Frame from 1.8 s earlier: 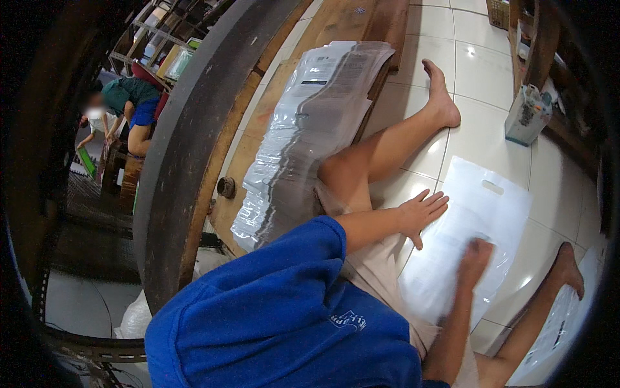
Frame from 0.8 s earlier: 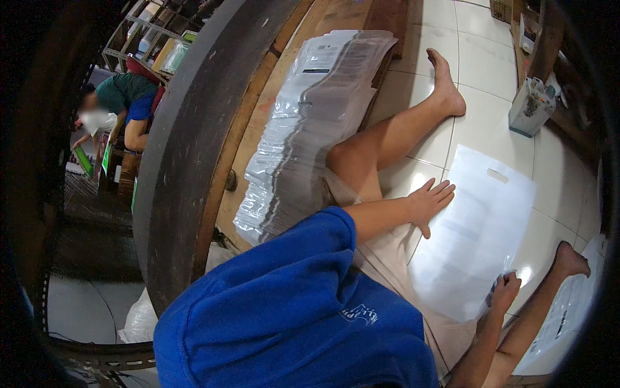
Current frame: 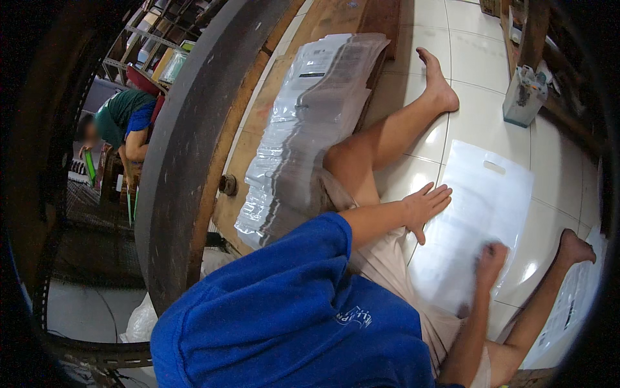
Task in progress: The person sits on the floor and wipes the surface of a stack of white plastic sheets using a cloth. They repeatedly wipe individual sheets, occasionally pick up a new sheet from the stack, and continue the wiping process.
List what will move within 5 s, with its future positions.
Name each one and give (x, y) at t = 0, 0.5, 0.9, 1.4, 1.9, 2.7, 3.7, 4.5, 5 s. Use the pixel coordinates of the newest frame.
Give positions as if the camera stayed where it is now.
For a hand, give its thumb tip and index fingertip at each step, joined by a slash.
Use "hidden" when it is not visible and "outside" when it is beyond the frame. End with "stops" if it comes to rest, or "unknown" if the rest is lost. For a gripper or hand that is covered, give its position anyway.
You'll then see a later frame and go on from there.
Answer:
small ink-stained cloth: (487, 250) (510, 271) (451, 256) (445, 245) (498, 289) (490, 292) (460, 273) (494, 288) (491, 283)
right hand: (486, 250)/(489, 248) (509, 274)/(513, 272) (443, 268)/(444, 268) (441, 256)/(442, 252) (495, 294)/(499, 290) (489, 292)/(493, 290) (458, 273)/(465, 268) (492, 289)/(498, 287) (489, 288)/(494, 286)

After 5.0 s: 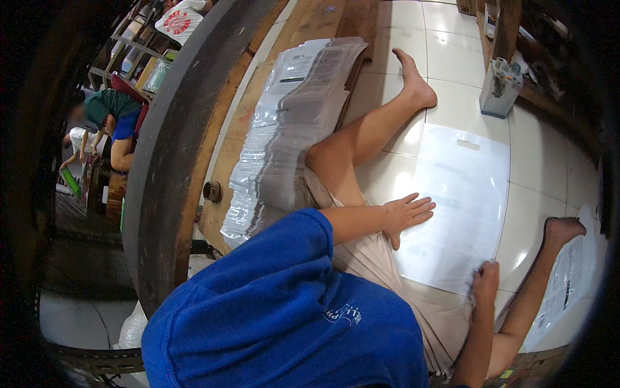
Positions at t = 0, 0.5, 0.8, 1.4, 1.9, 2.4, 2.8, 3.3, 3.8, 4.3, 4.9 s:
small ink-stained cloth: (480, 270) (475, 265) (470, 270) (493, 193) (496, 168) (525, 177) hidden hidden hidden hidden hidden
blank white plastic bag sheet: (454, 207) (454, 207) (454, 207) (454, 207) (454, 207) (454, 207) (453, 214) (457, 152) hidden hidden outside
right hand: (479, 275)/(484, 273) (476, 264)/(481, 260) (472, 271)/(477, 264) (497, 190)/(499, 187) (498, 165)/(501, 162) (532, 166)/(534, 165) (542, 255)/(545, 247) (539, 236)/(543, 228) (544, 240)/(546, 233) (541, 238)/(545, 231) (539, 240)/(543, 234)

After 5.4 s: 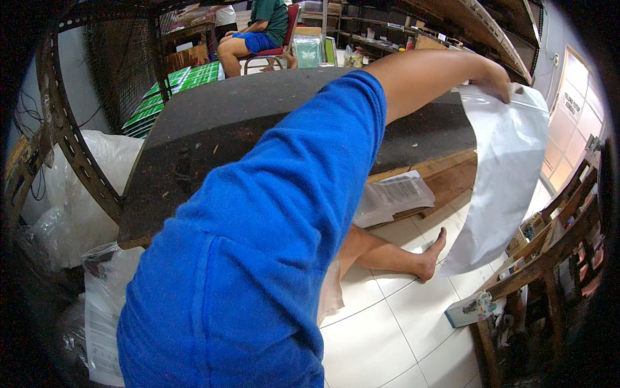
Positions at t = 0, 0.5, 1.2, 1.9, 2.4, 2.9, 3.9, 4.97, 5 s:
blank white plastic bag sheet: (502, 175) (412, 122) (389, 128) stops
printed white plastic bag sheet: outside outside outside outside outside outside (402, 374) (395, 355) (395, 351)
left hand: (506, 106)/(501, 98) (376, 80)/(368, 65) (402, 64)/(407, 53) outside outside (386, 351)/(388, 350) (361, 376)/(387, 375) (369, 334)/(399, 329) (367, 333)/(398, 326)

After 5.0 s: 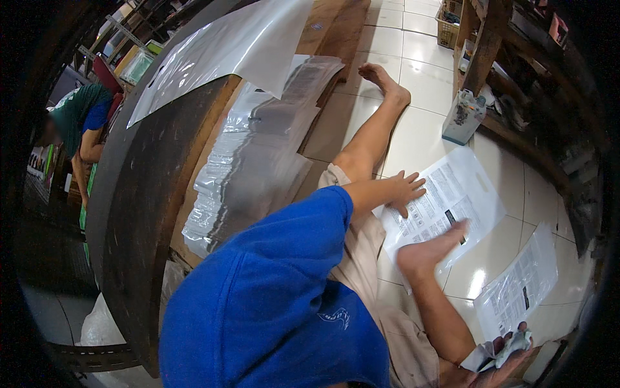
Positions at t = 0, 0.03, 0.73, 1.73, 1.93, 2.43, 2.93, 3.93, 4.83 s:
small ink-stained cloth: (498, 351) (495, 347) (460, 279) (445, 264) (434, 275) (447, 287) (436, 278) (443, 293) (445, 243)
printed white plastic bag sheet: (442, 213) (438, 211) (427, 222) (419, 224) stops
left hand: (403, 216)/(423, 189) (400, 217)/(420, 187) (400, 257)/(415, 232) (442, 265)/(442, 262) (430, 272)/(434, 266) (399, 304)/(411, 298) (428, 282)/(437, 269) (399, 315)/(413, 312) (396, 322)/(412, 316)
right hand: (527, 348)/(529, 328) (523, 348)/(526, 329) (473, 276)/(477, 269) (444, 271)/(451, 264) (438, 277)/(441, 272) (448, 290)/(451, 284) (439, 293)/(441, 284) (446, 296)/(449, 288) (450, 248)/(450, 241)

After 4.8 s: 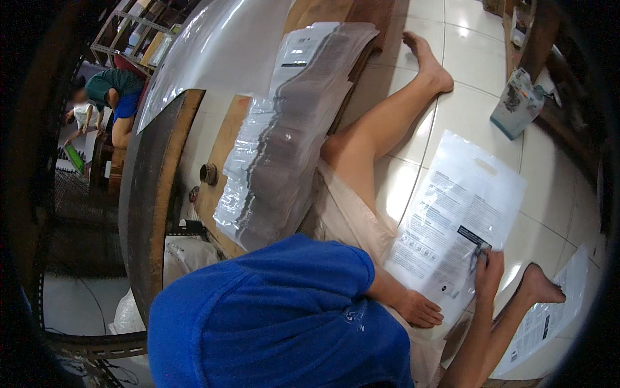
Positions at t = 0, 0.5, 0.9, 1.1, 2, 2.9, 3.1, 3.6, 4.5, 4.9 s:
small ink-stained cloth: (480, 252) (487, 231) (452, 286) (466, 270) (497, 227) (457, 293) (480, 260) (438, 299) (469, 252) (466, 260)
left hand: (416, 327)/(433, 323) (415, 329)/(428, 328) (417, 327)/(434, 323) (412, 330)/(432, 325) (410, 329)/(434, 326) (412, 331)/(436, 328) (411, 330)/(435, 327) (403, 330)/(425, 328) (411, 332)/(433, 329) (413, 331)/(435, 328)
right hand: (485, 258)/(486, 250) (491, 236)/(494, 228) (458, 294)/(461, 285) (467, 278)/(469, 271) (500, 230)/(502, 228) (467, 290)/(471, 287) (482, 262)/(486, 262) (445, 302)/(447, 297) (469, 259)/(473, 257) (470, 264)/(473, 259)

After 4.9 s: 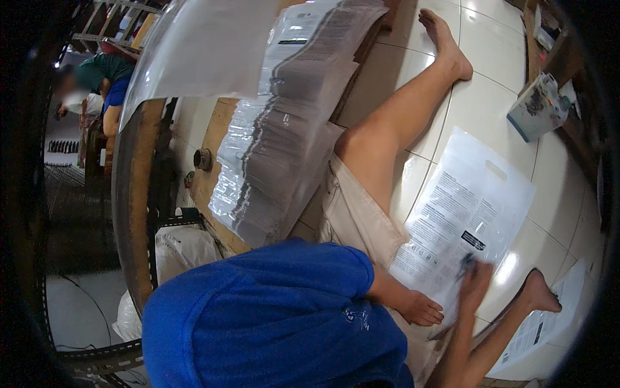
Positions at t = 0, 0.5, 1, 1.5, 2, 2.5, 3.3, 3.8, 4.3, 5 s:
small ink-stained cloth: (469, 263) (503, 208) (472, 237) (439, 285) (481, 242) (497, 201) (485, 209) (480, 211) (428, 282) (436, 270)
right hand: (472, 267)/(476, 263) (505, 214)/(508, 211) (475, 242)/(478, 241) (445, 287)/(448, 288) (485, 246)/(489, 246) (499, 205)/(502, 205) (490, 210)/(494, 212) (485, 215)/(488, 213) (434, 285)/(435, 281) (439, 276)/(444, 273)

